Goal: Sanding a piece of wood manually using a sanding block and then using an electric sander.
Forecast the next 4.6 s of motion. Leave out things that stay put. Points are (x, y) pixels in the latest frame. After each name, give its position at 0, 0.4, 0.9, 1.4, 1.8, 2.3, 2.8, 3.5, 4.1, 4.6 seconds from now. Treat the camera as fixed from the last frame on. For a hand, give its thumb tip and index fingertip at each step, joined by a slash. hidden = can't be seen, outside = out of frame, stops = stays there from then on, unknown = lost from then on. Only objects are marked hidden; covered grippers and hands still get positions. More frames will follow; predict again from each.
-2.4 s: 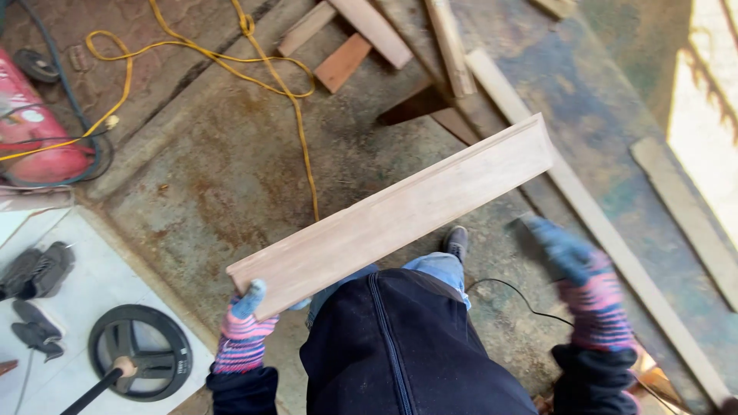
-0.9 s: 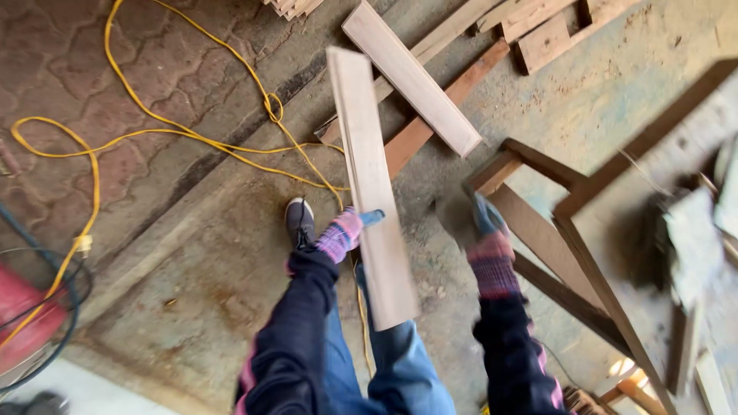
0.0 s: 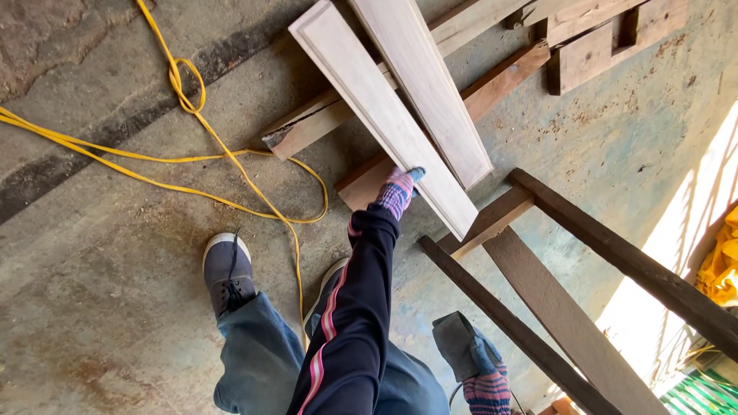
pale sanded wooden panel: (384, 119) (387, 112) outside stops
light brown wooden panel: hidden hidden hidden hidden hidden (466, 264) (466, 264) (572, 347) (535, 377) outside
folded gray sandpaper: (453, 342) (447, 348) (426, 346) (456, 382) (386, 386) (337, 340) (440, 344) (513, 348) (464, 372) outside
left hand: (411, 188)/(394, 182) (403, 153)/(378, 171) (234, 216)/(223, 221) (325, 178)/(321, 175) (443, 219)/(439, 212) (487, 274)/(483, 262) (536, 354)/(532, 345) (551, 374)/(540, 358) (521, 407)/(516, 395) outside
right hand: (479, 338)/(464, 329) (468, 343)/(456, 332) (440, 351)/(437, 341) (465, 398)/(465, 385) (400, 398)/(399, 388) (355, 354)/(344, 345) (439, 363)/(445, 351) (516, 364)/(517, 354) (467, 382)/(468, 378) outside

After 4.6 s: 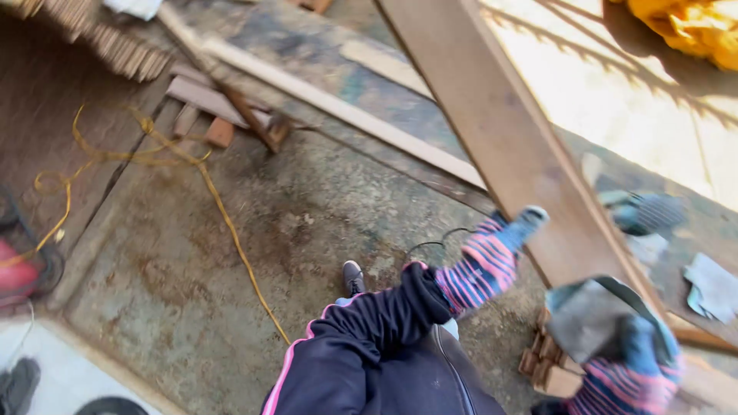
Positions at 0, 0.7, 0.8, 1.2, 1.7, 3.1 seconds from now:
light brown wooden panel: (507, 138) (354, 111) (347, 105) (319, 111) (325, 101) (418, 99)
folded gray sandpaper: (594, 320) (470, 168) (456, 159) (438, 180) (495, 198) (666, 193)
green electric sander: (642, 213) (642, 213) (642, 213) (642, 213) (642, 213) outside
left hand: (496, 228)/(522, 206) (392, 141)/(400, 162) (381, 134)/(381, 156) (355, 114)/(343, 82) (359, 118)/(349, 85) (473, 159)/(473, 142)
right hand: (637, 330)/(623, 307) (472, 145)/(469, 143) (457, 132)/(453, 132) (419, 150)/(419, 149) (500, 159)/(510, 155) outside

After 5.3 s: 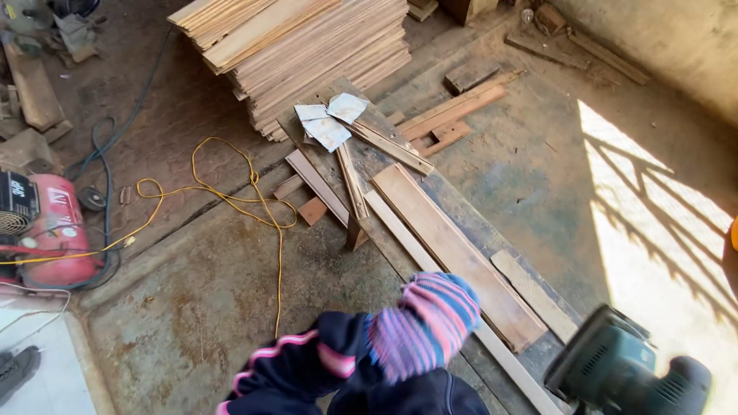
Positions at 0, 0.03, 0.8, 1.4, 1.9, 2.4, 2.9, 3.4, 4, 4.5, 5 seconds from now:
green electric sander: (623, 375) (617, 377) (543, 358) (531, 332) (525, 318) (494, 293) (467, 267) (433, 233) (392, 187) (399, 161) (549, 274)
left hand: (439, 274)/(420, 280) (438, 273)/(420, 279) (611, 405)/(643, 377) (599, 358)/(608, 336) (589, 339)/(598, 317) (552, 309)/(560, 289) (518, 279)/(526, 261) (476, 236)/(484, 219) (427, 190)/(436, 171) (402, 173)/(413, 120) (568, 232)/(564, 212)
right hand: (569, 405)/(568, 390) (569, 405)/(568, 390) outside/(589, 398) (579, 397)/(592, 397) (569, 375)/(576, 371) (538, 352)/(545, 344) (505, 323)/(512, 318) (465, 278)/(473, 274) (419, 226)/(426, 221) (400, 191)/(408, 178) (560, 316)/(564, 300)

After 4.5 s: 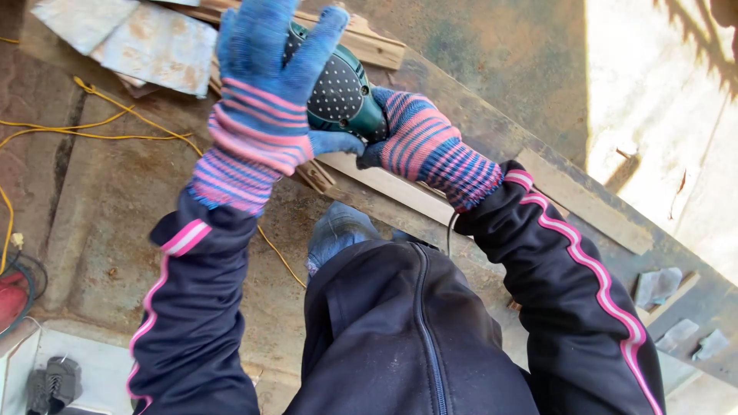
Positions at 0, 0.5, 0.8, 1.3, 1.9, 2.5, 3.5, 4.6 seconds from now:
green electric sander: (329, 86) (600, 204) (640, 239) (632, 234) (615, 226) (580, 209) (484, 159) (287, 37)
left hand: (353, 145)/(335, 22) (650, 203)/(652, 162) (681, 247)/(686, 217) (675, 246)/(676, 215) (657, 245)/(657, 206) (624, 232)/(615, 186) (513, 166)/(492, 112) outside
right hand: (358, 163)/(357, 113) (596, 263)/(598, 227) (641, 291)/(642, 263) (636, 280)/(642, 257) (619, 274)/(624, 246) (589, 260)/(594, 231) (501, 211)/(506, 183) (349, 106)/(353, 76)

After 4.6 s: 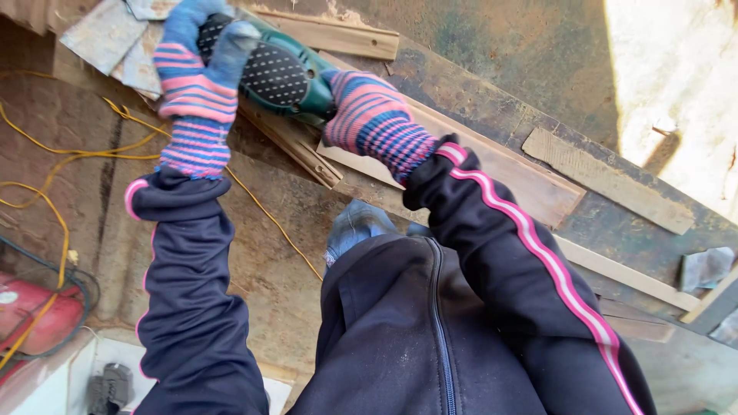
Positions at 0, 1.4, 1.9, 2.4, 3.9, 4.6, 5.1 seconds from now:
green electric sander: (268, 71) (678, 237) (667, 230) (636, 222) (466, 131) (308, 63) (472, 110)
left hand: (248, 37)/(228, 10) (712, 251)/(719, 213) (699, 244)/(704, 203) (665, 232)/(665, 190) (473, 84)/(452, 80) (253, 75)/(274, 74) (449, 72)/(454, 59)
right hand: (331, 135)/(334, 104) (680, 285)/(684, 257) (673, 277)/(676, 251) (650, 268)/(651, 241) (490, 186)/(490, 151) (359, 125)/(362, 93) (511, 174)/(519, 139)

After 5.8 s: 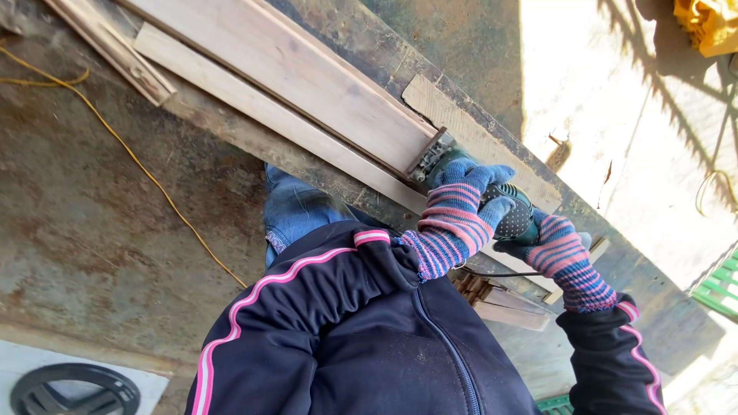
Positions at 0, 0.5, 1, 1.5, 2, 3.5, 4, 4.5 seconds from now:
green electric sander: (490, 198) (488, 195) (460, 180) (428, 164) (376, 139) outside (445, 136) (533, 185)
left hand: (505, 201)/(501, 170) (502, 200)/(499, 162) (473, 178)/(466, 143) (436, 158)/(428, 121) (383, 126)/(362, 85) outside (445, 124)/(444, 89) (551, 191)/(552, 162)
right hand: (494, 248)/(506, 222) (494, 246)/(505, 222) (471, 233)/(487, 207) (443, 219)/(458, 191) (395, 195)/(411, 170) (155, 64)/(159, 12) (453, 196)/(473, 164) (535, 236)/(552, 212)

